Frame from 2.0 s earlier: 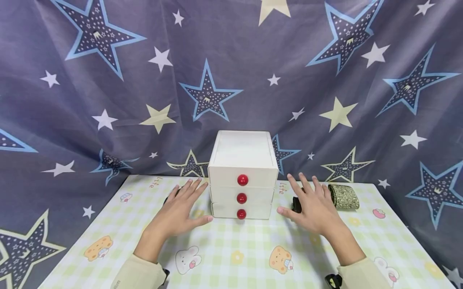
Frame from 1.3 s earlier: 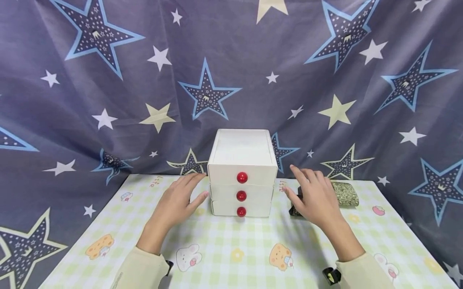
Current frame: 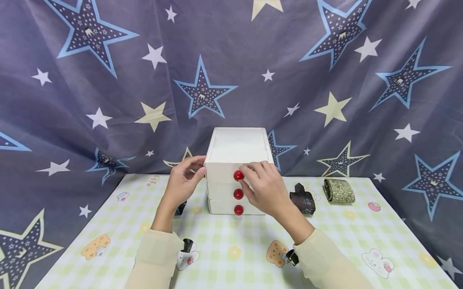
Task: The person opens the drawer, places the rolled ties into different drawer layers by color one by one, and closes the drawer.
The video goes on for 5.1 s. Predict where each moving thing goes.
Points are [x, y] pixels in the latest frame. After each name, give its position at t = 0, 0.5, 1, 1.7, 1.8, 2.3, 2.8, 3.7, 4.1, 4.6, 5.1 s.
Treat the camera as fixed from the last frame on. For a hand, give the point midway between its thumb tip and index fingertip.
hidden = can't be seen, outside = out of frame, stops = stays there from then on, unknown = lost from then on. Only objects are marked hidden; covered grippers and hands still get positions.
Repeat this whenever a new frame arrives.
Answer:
white drawer with red knob: [238, 173] [238, 173] [238, 173] [238, 173] [238, 173] [238, 173] [238, 175] [239, 178] [239, 179] [239, 182] [238, 184]
right hand: [234, 174] [227, 176] [228, 177] [228, 175] [227, 174] [227, 176] [228, 178] [227, 183] [226, 187] [226, 191] [226, 197]

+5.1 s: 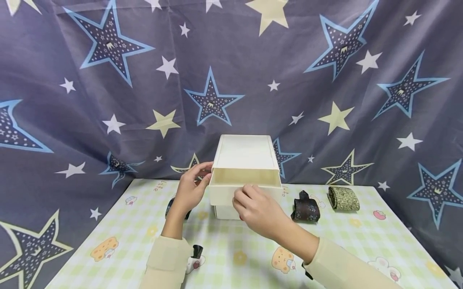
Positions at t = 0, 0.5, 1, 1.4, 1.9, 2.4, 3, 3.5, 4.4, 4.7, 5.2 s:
white drawer with red knob: [245, 187] [245, 189] [245, 191] [245, 194] [245, 196] [245, 199] stops
right hand: [233, 200] [230, 203] [229, 206] [229, 211] [230, 216] [232, 223] [232, 234] [232, 234] [281, 185] [298, 178] [312, 180]

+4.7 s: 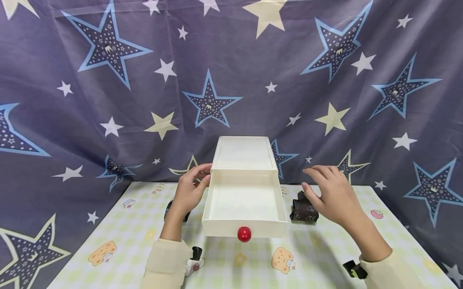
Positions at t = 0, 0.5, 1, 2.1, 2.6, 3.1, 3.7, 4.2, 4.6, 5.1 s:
rolled green patterned tie: [343, 199] [343, 199] [343, 199] [338, 197] [338, 197] [337, 196] [340, 195] [344, 181] [340, 168] [332, 161]
right hand: [297, 178] [311, 180] [321, 191] [329, 196] [328, 196] [323, 195] [326, 196] [332, 182] [330, 168] [320, 159]

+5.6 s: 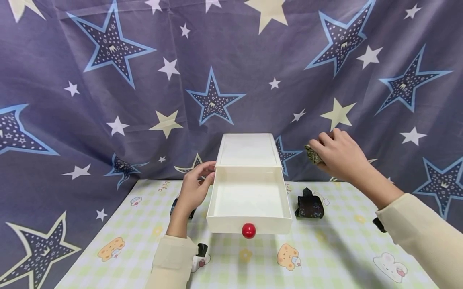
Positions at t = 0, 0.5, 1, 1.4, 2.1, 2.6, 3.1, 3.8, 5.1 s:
rolled green patterned tie: [319, 154] [299, 155] [278, 157] [259, 168] [245, 184] [246, 189] [248, 190] [253, 191] [253, 191]
right hand: [309, 154] [290, 154] [269, 155] [254, 166] [241, 183] [238, 189] [239, 191] [242, 190] [234, 232]

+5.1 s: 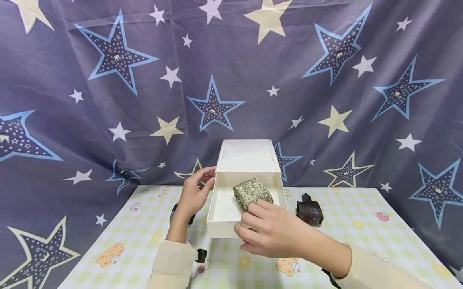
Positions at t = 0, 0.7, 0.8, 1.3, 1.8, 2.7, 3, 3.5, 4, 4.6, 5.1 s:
white drawer with red knob: [248, 205] [248, 205] [249, 205] [248, 205] [248, 205] [249, 203] [249, 203] [248, 202] [249, 200] [249, 196] [250, 193]
right hand: [234, 235] [235, 238] [235, 239] [236, 234] [237, 230] [237, 224] [237, 223] [238, 221] [239, 215] [240, 209] [240, 203]

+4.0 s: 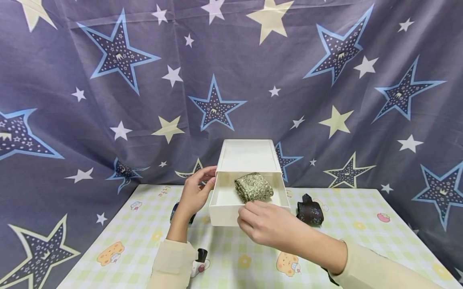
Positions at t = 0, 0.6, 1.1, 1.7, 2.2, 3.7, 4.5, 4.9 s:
white drawer with red knob: [250, 199] [250, 195] [250, 193] [249, 190] [249, 187] [249, 182] stops
right hand: [240, 215] [240, 208] [241, 202] [241, 198] [241, 194] [239, 183] [239, 182] [237, 189]

